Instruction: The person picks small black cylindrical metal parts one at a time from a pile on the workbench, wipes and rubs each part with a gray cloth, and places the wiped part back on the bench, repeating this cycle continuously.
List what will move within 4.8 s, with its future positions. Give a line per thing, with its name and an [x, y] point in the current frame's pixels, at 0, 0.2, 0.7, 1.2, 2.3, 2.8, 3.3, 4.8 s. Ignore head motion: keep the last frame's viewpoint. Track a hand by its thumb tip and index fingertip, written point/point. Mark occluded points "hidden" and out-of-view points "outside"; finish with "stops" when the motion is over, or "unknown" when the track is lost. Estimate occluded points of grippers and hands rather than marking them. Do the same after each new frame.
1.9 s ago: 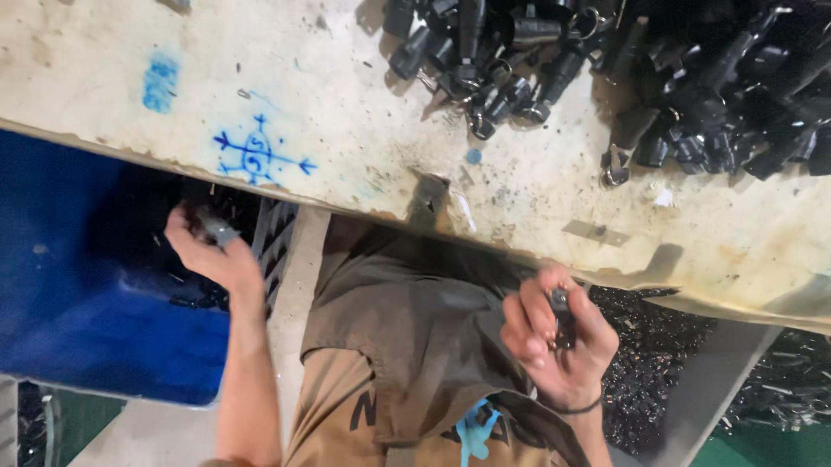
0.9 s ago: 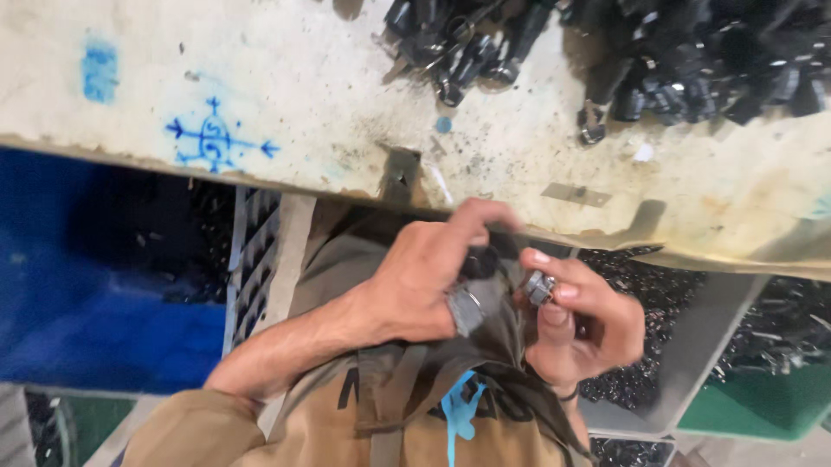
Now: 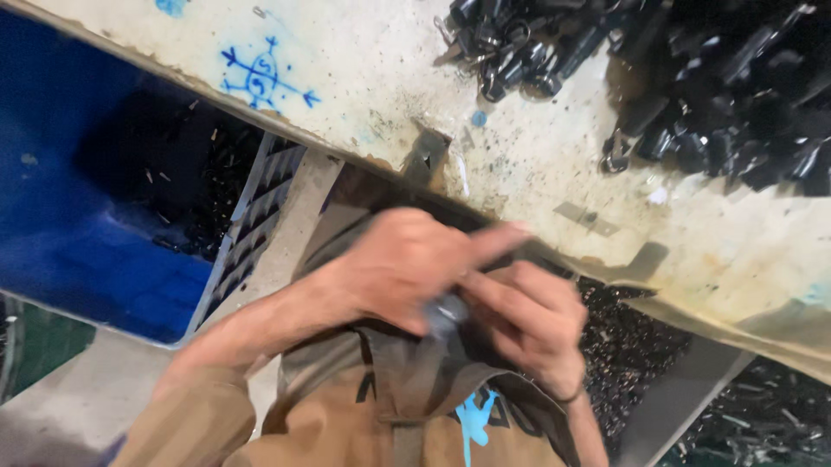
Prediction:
handful of small black switch inserts: [576, 280] [585, 277] [511, 294] [499, 282] [505, 273] [497, 260] [533, 276] hidden
black cylindrical lock housing: [248, 162] [201, 143] hidden hidden hidden hidden hidden hidden
black cylindrical lock housing: hidden hidden outside hidden [268, 177] hidden hidden hidden
left hand: [442, 295]/[509, 212] [253, 136]/[229, 110] [373, 2]/outside outside [297, 181]/[278, 131] [298, 78]/[282, 19] [451, 49]/[455, 18] [473, 330]/[535, 234]
right hand: [483, 297]/[484, 282] [598, 266]/[583, 244] [534, 295]/[524, 265] [514, 292]/[522, 278] [515, 245]/[496, 235] [530, 258]/[504, 231] [573, 266]/[545, 258] [495, 297]/[509, 299]

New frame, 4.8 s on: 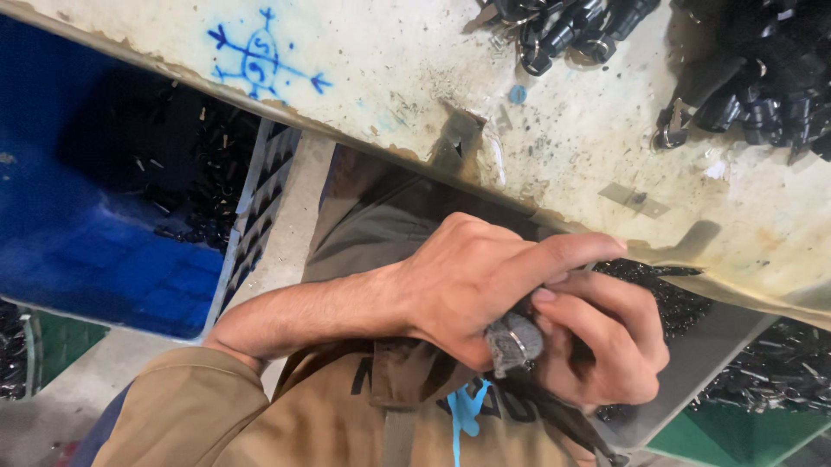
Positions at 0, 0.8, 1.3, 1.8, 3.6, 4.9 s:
handful of small black switch inserts: hidden hidden [569, 277] [583, 274] [557, 256] hidden
black cylindrical lock housing: [523, 309] [291, 190] hidden hidden hidden hidden
left hand: [522, 338]/[601, 236] [324, 163]/[302, 110] outside outside outside [328, 163]/[268, 99]
right hand: [543, 298]/[559, 301] [534, 261]/[554, 227] [595, 266]/[572, 252] [608, 285]/[609, 260] [581, 268]/[580, 227] [557, 254]/[577, 211]

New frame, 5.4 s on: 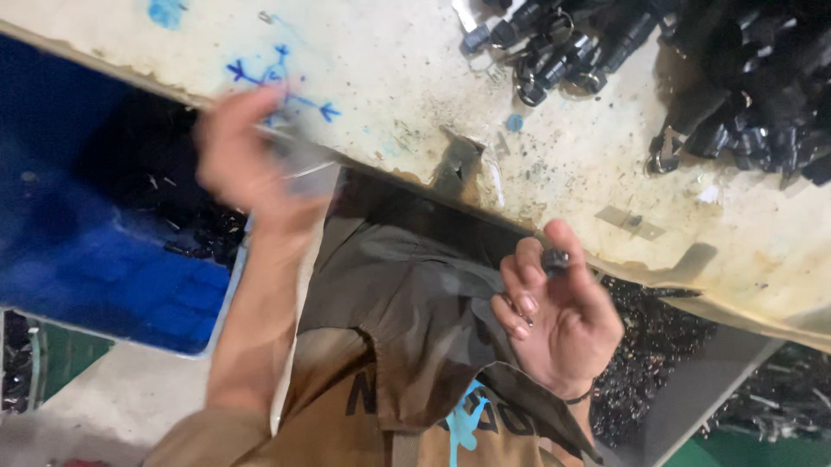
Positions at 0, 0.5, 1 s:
handful of small black switch inserts: [553, 262] [581, 297] [527, 298]
left hand: [315, 104]/[281, 82] [410, 50]/[407, 15] [535, 335]/[563, 229]
right hand: [583, 284]/[552, 247] [610, 306]/[608, 295] [541, 303]/[566, 294]

